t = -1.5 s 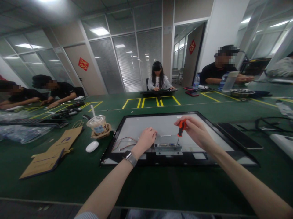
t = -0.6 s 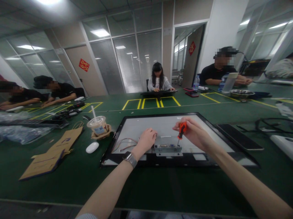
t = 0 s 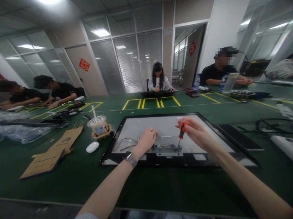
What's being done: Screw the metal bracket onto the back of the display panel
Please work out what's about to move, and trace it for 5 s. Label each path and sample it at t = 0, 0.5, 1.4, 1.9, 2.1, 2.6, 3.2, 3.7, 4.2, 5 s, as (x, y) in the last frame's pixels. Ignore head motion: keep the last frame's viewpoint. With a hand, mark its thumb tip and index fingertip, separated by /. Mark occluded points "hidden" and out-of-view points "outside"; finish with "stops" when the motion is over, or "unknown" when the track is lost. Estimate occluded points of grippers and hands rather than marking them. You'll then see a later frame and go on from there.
orange and black screwdriver: (182, 133) (180, 133) (179, 132) (181, 131) (180, 131) (180, 132) (180, 131) (181, 132) (181, 131) (170, 136)
right hand: (185, 125)/(181, 123) (181, 129)/(177, 121) (177, 132)/(178, 120) (178, 132)/(178, 119) (179, 132)/(179, 120) (178, 132)/(178, 119) (179, 132)/(177, 119) (179, 134)/(176, 119) (181, 132)/(177, 118) (170, 136)/(172, 124)

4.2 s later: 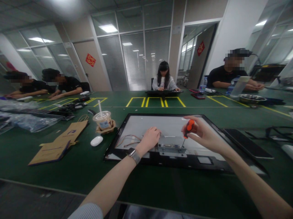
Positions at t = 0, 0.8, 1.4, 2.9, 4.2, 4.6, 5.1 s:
orange and black screwdriver: (187, 131) (175, 136) (176, 136) (174, 138) (175, 136) stops
right hand: (187, 133)/(184, 119) (175, 136)/(178, 124) (175, 136)/(177, 124) (179, 133)/(176, 130) (180, 132)/(178, 130) (181, 129)/(176, 123) (181, 130)/(176, 123)

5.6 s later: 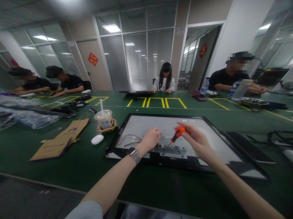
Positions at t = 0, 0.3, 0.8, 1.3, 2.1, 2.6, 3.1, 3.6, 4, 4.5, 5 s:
orange and black screwdriver: (175, 137) (176, 138) (176, 137) (177, 136) (177, 136) (176, 135) (199, 125) (196, 137) (198, 137) stops
left hand: (160, 134)/(161, 135) (160, 134)/(161, 135) (160, 134)/(161, 135) (160, 134)/(162, 135) (160, 134)/(161, 135) (160, 134)/(162, 135) (160, 134)/(161, 135) (160, 134)/(162, 135) (160, 134)/(162, 135) (166, 139)/(165, 138) (166, 157)/(167, 137)
right hand: (182, 133)/(177, 125) (180, 136)/(177, 131) (182, 132)/(178, 129) (182, 132)/(176, 123) (175, 138)/(176, 127) (177, 137)/(177, 124) (197, 122)/(203, 109) (196, 139)/(193, 134) (194, 136)/(195, 134) (178, 152)/(172, 133) (182, 157)/(174, 136)

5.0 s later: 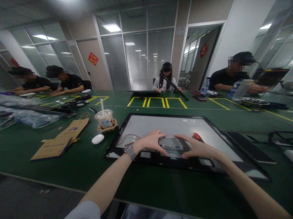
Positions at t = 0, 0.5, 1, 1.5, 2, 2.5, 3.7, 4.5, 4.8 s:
metal bracket: (173, 147) (173, 146) (172, 140) (171, 139) (175, 143) (176, 149) stops
left hand: (167, 156)/(168, 137) (165, 152)/(167, 137) (165, 142)/(165, 131) (164, 142)/(166, 132) (164, 148)/(167, 135) (164, 154)/(168, 141) (163, 151)/(166, 140) (163, 142)/(165, 137) (160, 135)/(163, 134)
right hand: (183, 156)/(174, 136) (184, 151)/(175, 135) (181, 143)/(176, 132) (180, 142)/(175, 130) (186, 149)/(179, 132) (188, 156)/(179, 138) (183, 152)/(177, 138) (196, 134)/(195, 135) (197, 141)/(203, 145)

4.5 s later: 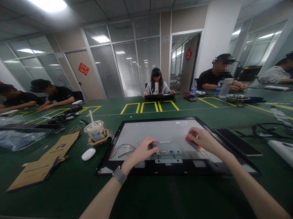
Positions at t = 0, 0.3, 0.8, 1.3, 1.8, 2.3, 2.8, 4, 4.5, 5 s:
orange and black screwdriver: (195, 142) (193, 141) (164, 141) (149, 139) (151, 140) (153, 141) (153, 141) hidden (160, 143) (160, 142)
left hand: (157, 149)/(159, 143) (153, 141)/(157, 141) (163, 129)/(159, 123) (148, 127)/(147, 128) (151, 129)/(150, 131) (153, 131)/(152, 132) (153, 131)/(152, 132) unknown
right hand: (188, 136)/(188, 137) (191, 143)/(197, 146) (161, 140)/(165, 147) (182, 136)/(179, 131) stops

